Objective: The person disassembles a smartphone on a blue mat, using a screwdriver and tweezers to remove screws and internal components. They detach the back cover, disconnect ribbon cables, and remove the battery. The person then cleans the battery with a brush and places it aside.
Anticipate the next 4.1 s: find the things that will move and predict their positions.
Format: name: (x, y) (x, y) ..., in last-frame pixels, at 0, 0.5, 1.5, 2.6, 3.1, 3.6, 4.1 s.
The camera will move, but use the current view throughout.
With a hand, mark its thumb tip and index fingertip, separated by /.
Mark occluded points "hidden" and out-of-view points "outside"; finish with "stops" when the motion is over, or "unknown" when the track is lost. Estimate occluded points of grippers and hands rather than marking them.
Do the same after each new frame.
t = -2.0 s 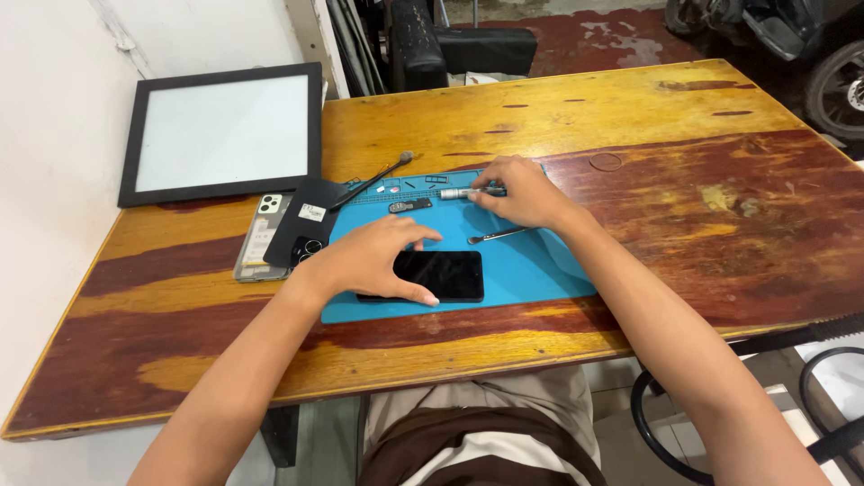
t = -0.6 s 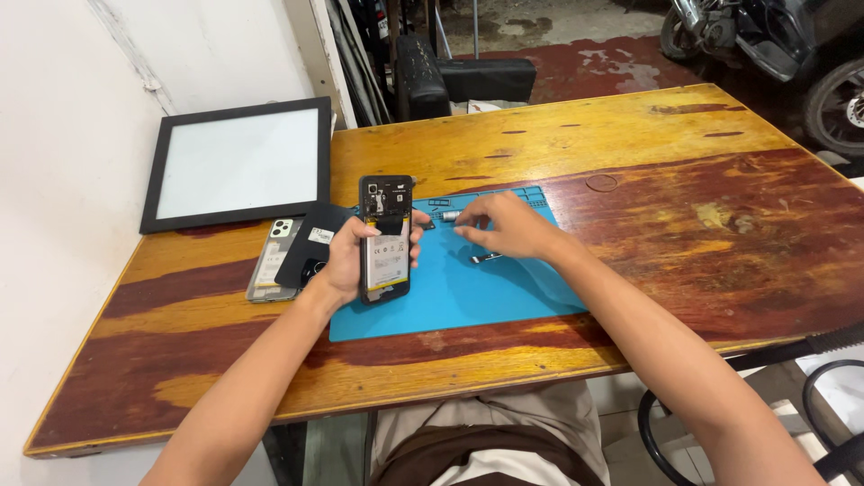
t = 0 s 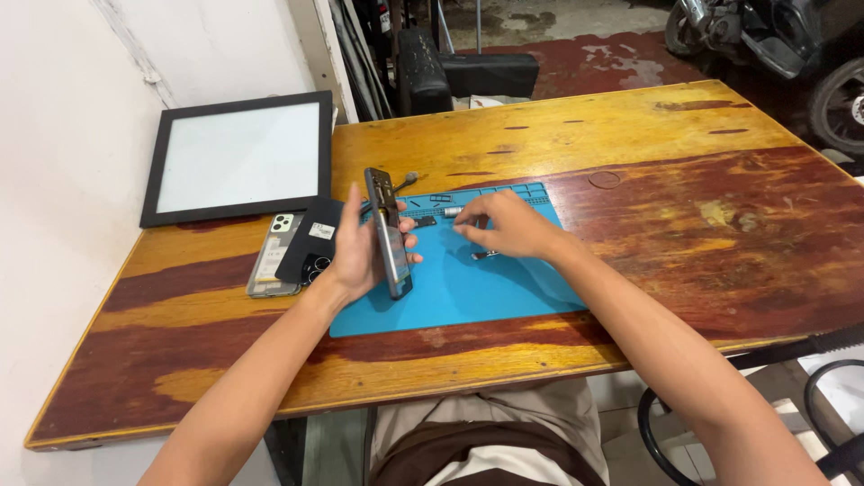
black smartphone with exposed battery: (387, 234) (403, 235) (402, 239) (384, 250) (389, 250) stops
thin metal pry tool: (490, 254) (490, 254) hidden (373, 213) (378, 213) (382, 218) (385, 223)
left hand: (350, 189)/(404, 213) (418, 223)/(413, 213) (380, 201)/(404, 210) (354, 199)/(382, 220) (368, 201)/(386, 211) stops
right hand: (461, 232)/(460, 225) (513, 194)/(514, 190) (463, 221)/(464, 224) (389, 225)/(385, 229) (395, 223)/(404, 232) stops

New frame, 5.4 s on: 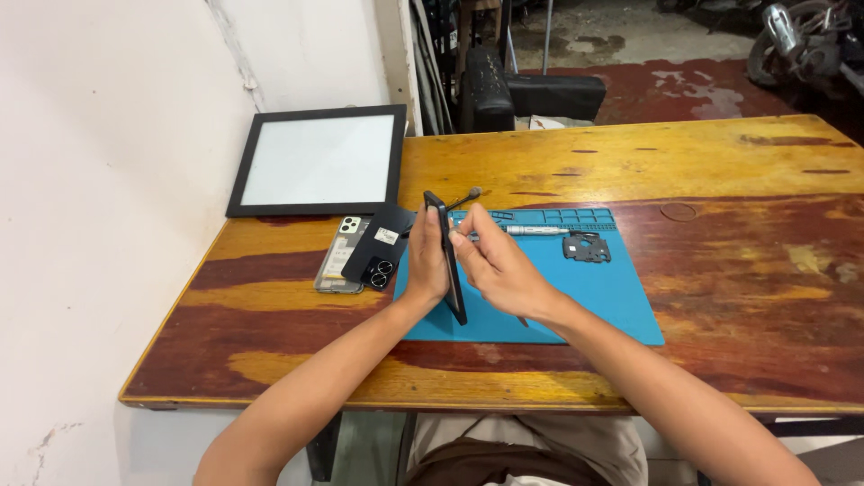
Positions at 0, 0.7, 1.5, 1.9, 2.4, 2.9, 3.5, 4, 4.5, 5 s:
black smartphone with exposed battery: (447, 258) (446, 257) (448, 257) (448, 255) (451, 256) (450, 255) (446, 250) (463, 237) (454, 234) (454, 238)
thin metal pry tool: (473, 240) (476, 234) (471, 222) (471, 220) (470, 223) (463, 226) (456, 229) (473, 224) (490, 218) (488, 223)
left hand: (429, 210)/(448, 223) (428, 205)/(447, 235) (431, 208)/(448, 230) (438, 209)/(450, 220) (442, 207)/(452, 218) (440, 205)/(452, 219) (428, 200)/(446, 220) (484, 236)/(465, 208) (470, 218)/(466, 204) (463, 215)/(470, 216)
right hand: (455, 239)/(464, 248) (461, 232)/(461, 248) (464, 234)/(457, 241) (468, 233)/(467, 241) (467, 228)/(469, 233) (462, 236)/(464, 230) (438, 261)/(451, 232) (480, 318)/(477, 191) (471, 319)/(475, 197) (465, 322)/(492, 252)

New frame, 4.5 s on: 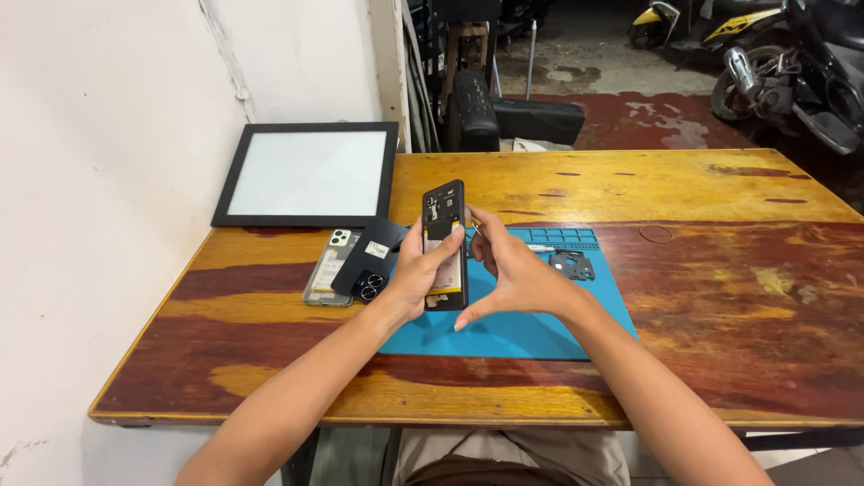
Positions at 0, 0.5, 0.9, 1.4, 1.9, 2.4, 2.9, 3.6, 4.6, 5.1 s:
black smartphone with exposed battery: (444, 246) (444, 250) (424, 233) (409, 226) (399, 228) (391, 219) (394, 237) (398, 233) (422, 246) (423, 253)
thin metal pry tool: (479, 231) (477, 236) (455, 253) (457, 259) (461, 261) (461, 249) (435, 287) (430, 285) (441, 253) (421, 209)
left hand: (460, 230)/(455, 217) (453, 228)/(460, 229) (423, 207)/(434, 211) (404, 197)/(413, 197) (390, 196)/(397, 203) (393, 192)/(401, 190) (390, 204)/(384, 220) (389, 198)/(380, 213) (396, 213)/(413, 209) (395, 210)/(411, 214)
right hand: (460, 330)/(465, 210) (454, 333)/(481, 264) (433, 307)/(470, 267) (437, 282)/(474, 277) (439, 273)/(481, 280) (448, 263)/(484, 270) (434, 298)/(429, 270) (426, 298)/(439, 287) (441, 270)/(439, 232) (421, 246)/(433, 228)

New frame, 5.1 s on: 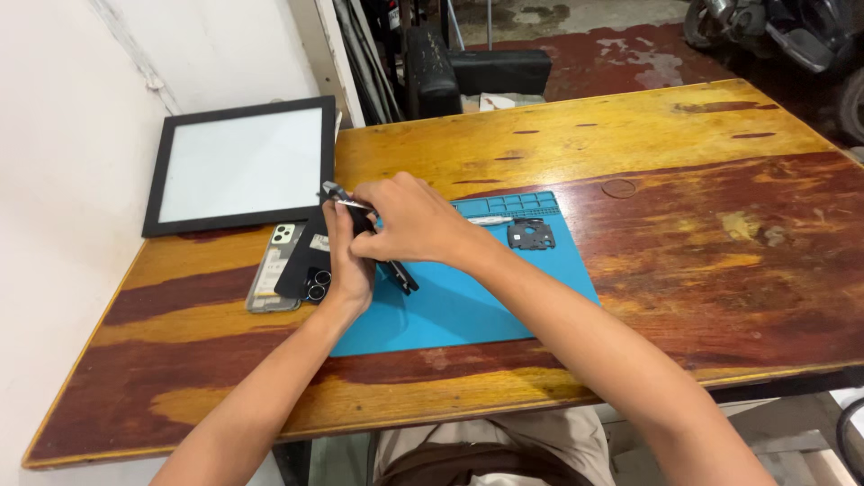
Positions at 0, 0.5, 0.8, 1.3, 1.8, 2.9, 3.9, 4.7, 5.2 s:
black smartphone with exposed battery: (374, 246) (371, 242) (362, 233) (303, 211) (299, 207) (304, 212) (313, 215) (356, 241) (354, 240)
thin metal pry tool: (355, 203) (352, 196) (338, 199) (314, 204) (311, 204) (304, 203) hidden (340, 173) (368, 158)
left hand: (334, 205)/(356, 205) (334, 206)/(354, 200) (319, 196)/(347, 202) (259, 190)/(303, 183) (265, 192)/(299, 186) (272, 193)/(309, 192) (298, 193)/(323, 195) (326, 190)/(353, 189) (341, 190)/(358, 200)
right hand: (360, 243)/(374, 220) (360, 228)/(372, 211) (352, 190)/(363, 183) (335, 218)/(320, 199) (339, 226)/(319, 192) (346, 231)/(314, 186) (345, 223)/(322, 174) (335, 190)/(349, 192) (356, 190)/(353, 185)

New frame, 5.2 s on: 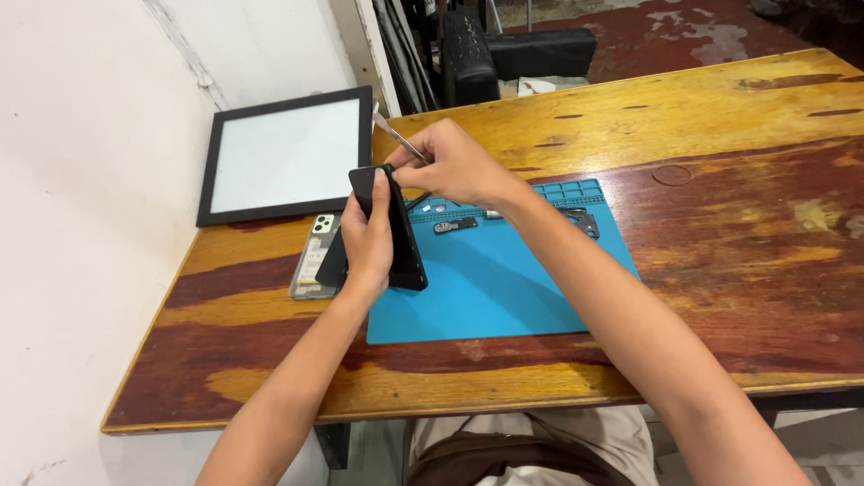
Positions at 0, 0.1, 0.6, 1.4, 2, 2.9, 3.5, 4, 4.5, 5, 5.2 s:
black smartphone with exposed battery: (391, 228) (391, 230) (387, 224) (392, 230) (420, 240) (364, 240) (362, 241) (353, 233) (362, 236) (371, 240) (374, 239)
thin metal pry tool: (406, 144) (410, 145) (420, 146) (433, 134) (455, 139) (450, 180) (481, 275) stops
silver precision screwdriver: (497, 213) (497, 213) (497, 213) (497, 213) (497, 213) (497, 213) (497, 213) (509, 198) (520, 228) (451, 221) (463, 221)
left hand: (379, 177)/(396, 188) (379, 177)/(396, 188) (380, 176)/(386, 187) (421, 199)/(397, 196) (454, 238)/(422, 204) (322, 194)/(395, 196) (316, 187)/(378, 195) (330, 178)/(366, 187) (344, 184)/(384, 191) (348, 194)/(397, 194) (352, 196)/(400, 194)
right hand: (394, 178)/(391, 172) (398, 178)/(391, 173) (395, 185)/(387, 171) (404, 174)/(408, 176) (410, 188)/(412, 190) (436, 181)/(450, 184) (468, 206)/(470, 194) (485, 189)/(497, 184) (529, 209)/(515, 193) (418, 222)/(416, 205) (416, 226)/(407, 205)

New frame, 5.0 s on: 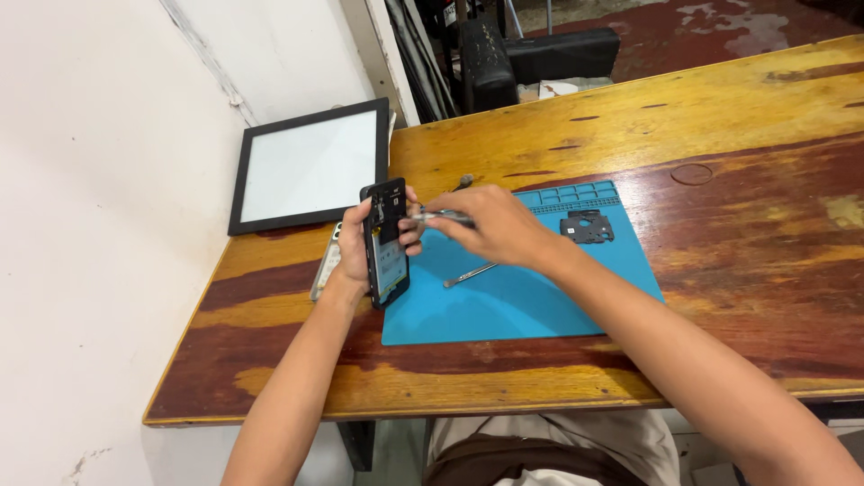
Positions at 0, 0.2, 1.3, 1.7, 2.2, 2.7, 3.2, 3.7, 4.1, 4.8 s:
silver precision screwdriver: (440, 216) (442, 219) (449, 222) (448, 222) (446, 223) (448, 222) (456, 204) (486, 198) (481, 207) (477, 209)
left hand: (364, 198)/(411, 198) (367, 201)/(414, 199) (379, 203)/(418, 199) (374, 202)/(416, 197) (371, 199)/(416, 197) (371, 198)/(418, 195) (362, 193)/(411, 191) (339, 182)/(381, 186) stops
right hand: (431, 225)/(429, 209) (428, 228)/(420, 209) (435, 230)/(443, 210) (422, 248)/(438, 213) (434, 239)/(443, 213) (425, 237)/(448, 222) (438, 211)/(454, 204) (476, 231)/(498, 214) (477, 240)/(483, 217) (481, 237)/(484, 222)

